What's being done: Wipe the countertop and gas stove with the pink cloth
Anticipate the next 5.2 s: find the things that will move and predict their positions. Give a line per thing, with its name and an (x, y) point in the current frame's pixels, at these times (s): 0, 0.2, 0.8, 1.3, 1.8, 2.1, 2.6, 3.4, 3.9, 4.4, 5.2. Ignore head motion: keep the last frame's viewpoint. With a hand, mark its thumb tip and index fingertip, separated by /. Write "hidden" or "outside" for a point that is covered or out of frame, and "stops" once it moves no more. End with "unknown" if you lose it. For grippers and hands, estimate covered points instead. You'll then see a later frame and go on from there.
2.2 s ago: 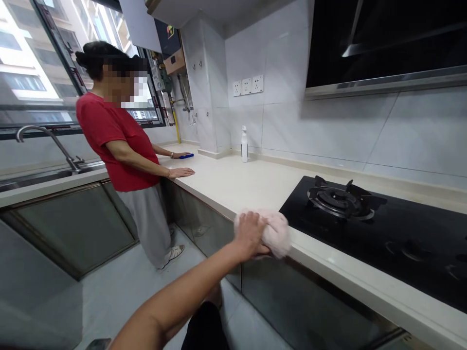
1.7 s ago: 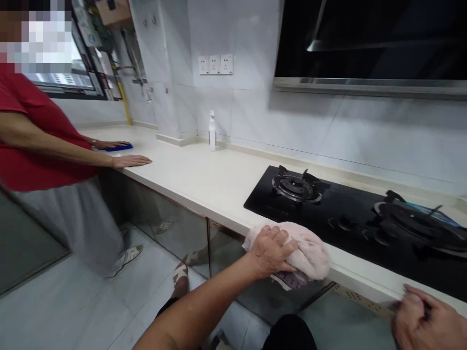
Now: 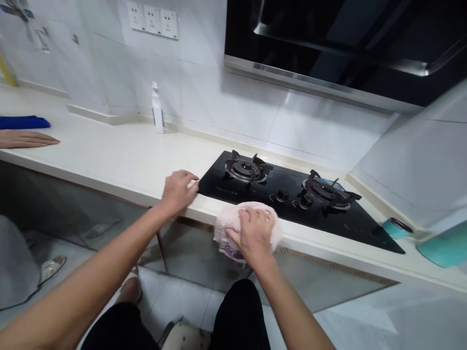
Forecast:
pink cloth: (244, 228) (232, 224) (364, 261) (344, 227) (280, 232) (202, 217) (335, 249) (260, 231) (249, 230) (359, 259) (213, 219)
left hand: (195, 184)/(197, 183) (194, 180)/(188, 179) (197, 180)/(190, 180) (198, 181)/(190, 181) stops
right hand: (228, 228)/(238, 214) (218, 227)/(226, 210) (369, 252)/(370, 255) (339, 209)/(346, 210) (271, 217)/(275, 217) (189, 222)/(191, 207) (322, 254)/(330, 246) (254, 218)/(262, 224) (245, 220)/(254, 221) (360, 248)/(358, 254) (200, 220)/(207, 207)

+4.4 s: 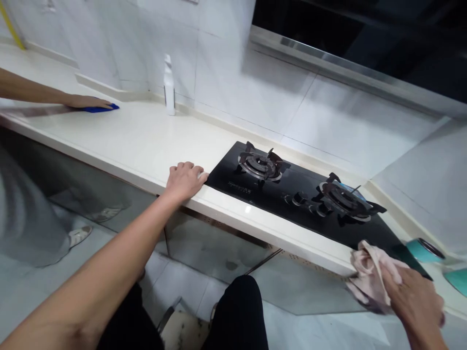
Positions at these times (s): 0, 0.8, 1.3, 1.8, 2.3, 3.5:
pink cloth: (378, 277) (224, 215) (324, 260) (256, 231) (225, 219) (173, 198)
left hand: (206, 173)/(202, 172) (205, 174)/(202, 173) (206, 174)/(202, 173) (207, 174)/(204, 174) (220, 215)/(223, 197) (171, 206)/(174, 182)
right hand: (382, 267)/(377, 271) (209, 216)/(218, 202) (318, 254)/(321, 242) (248, 217)/(255, 214) (233, 201)/(232, 188) (287, 217)/(284, 216)

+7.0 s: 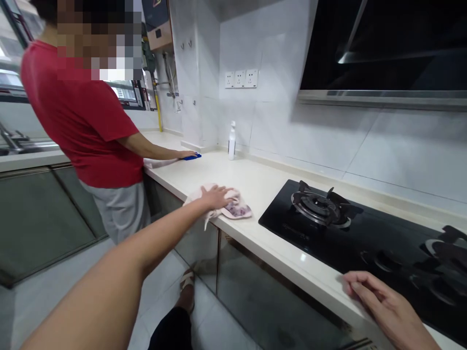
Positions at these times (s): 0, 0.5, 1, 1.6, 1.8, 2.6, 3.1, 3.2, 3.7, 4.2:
pink cloth: (221, 203) (252, 232) (278, 205) (334, 277) (330, 279) (228, 212) (330, 286) (342, 292) (259, 240) (243, 229)
left hand: (238, 200)/(236, 190) (264, 232)/(260, 216) (300, 210)/(292, 185) (399, 335)/(380, 300) (377, 318)/(365, 287) (238, 206)/(232, 204) (385, 329)/(360, 291) outside/(377, 302) (268, 240)/(261, 228) (252, 225)/(246, 223)
right hand: (349, 281)/(344, 281) (348, 276)/(341, 276) (356, 271)/(346, 273) (404, 279)/(392, 277) (388, 278)/(379, 277) (375, 274)/(364, 271) (385, 275)/(368, 272) (393, 277)/(374, 274) (386, 278)/(366, 274) (411, 279)/(378, 270)

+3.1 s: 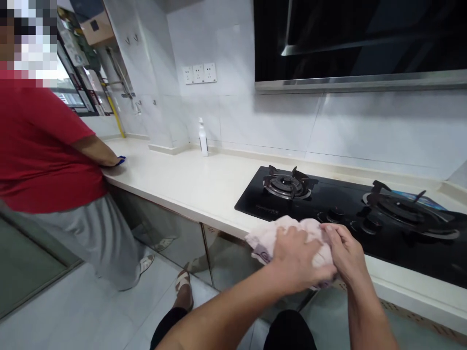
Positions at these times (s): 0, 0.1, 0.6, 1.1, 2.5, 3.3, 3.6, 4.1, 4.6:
pink cloth: (293, 247) (302, 249) (235, 226) (220, 219) (284, 226) (294, 221) (333, 245) (376, 225) (334, 205)
left hand: (330, 265)/(314, 244) (343, 275)/(325, 248) (242, 223)/(236, 215) (227, 214)/(223, 213) (235, 200)/(233, 200) stops
right hand: (328, 227)/(320, 229) (333, 227)/(324, 229) (328, 229)/(319, 231) (341, 225)/(324, 225) (291, 214)/(288, 202) (288, 216)/(296, 210) (327, 237)/(327, 228) (399, 200)/(394, 202) (338, 192)/(336, 192)

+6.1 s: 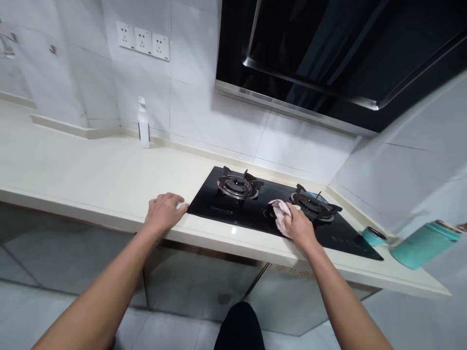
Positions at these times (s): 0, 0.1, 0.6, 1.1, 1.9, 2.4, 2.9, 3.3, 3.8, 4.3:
pink cloth: (282, 216) (284, 215) (304, 244) (303, 245) (194, 224) (310, 256) (339, 264) (245, 239) (212, 244) (349, 272)
left hand: (184, 204)/(183, 203) (184, 204)/(183, 203) (185, 205)/(184, 204) (185, 204)/(184, 204) (181, 195)/(179, 204) (186, 202)/(181, 202) stops
right hand: (286, 215)/(285, 203) (288, 215)/(286, 204) (316, 248)/(310, 239) (295, 240)/(296, 230) (183, 238)/(183, 225) (319, 254)/(312, 243) (340, 261)/(345, 251) (232, 255)/(239, 243) (216, 258)/(210, 255) (352, 287)/(355, 283)

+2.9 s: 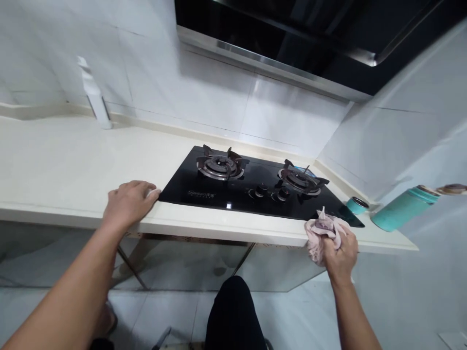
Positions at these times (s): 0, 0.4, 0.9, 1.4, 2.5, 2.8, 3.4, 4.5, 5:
pink cloth: (324, 238) (226, 226) (190, 234) (333, 244) (271, 226) (201, 223) (190, 236) (191, 230) (201, 236)
left hand: (157, 190)/(156, 191) (158, 192)/(157, 192) (157, 190)/(154, 190) (158, 190)/(153, 190) (159, 187)/(158, 191) (159, 188)/(158, 194) (155, 193)/(157, 195) (188, 232)/(191, 217) (206, 245)/(194, 218)
right hand: (325, 236)/(330, 226) (212, 244)/(219, 230) (196, 248)/(188, 246) (335, 258)/(338, 254) (274, 228)/(274, 219) (199, 227)/(205, 214) (197, 240)/(193, 218) (186, 255)/(193, 218) (237, 247)/(237, 229)

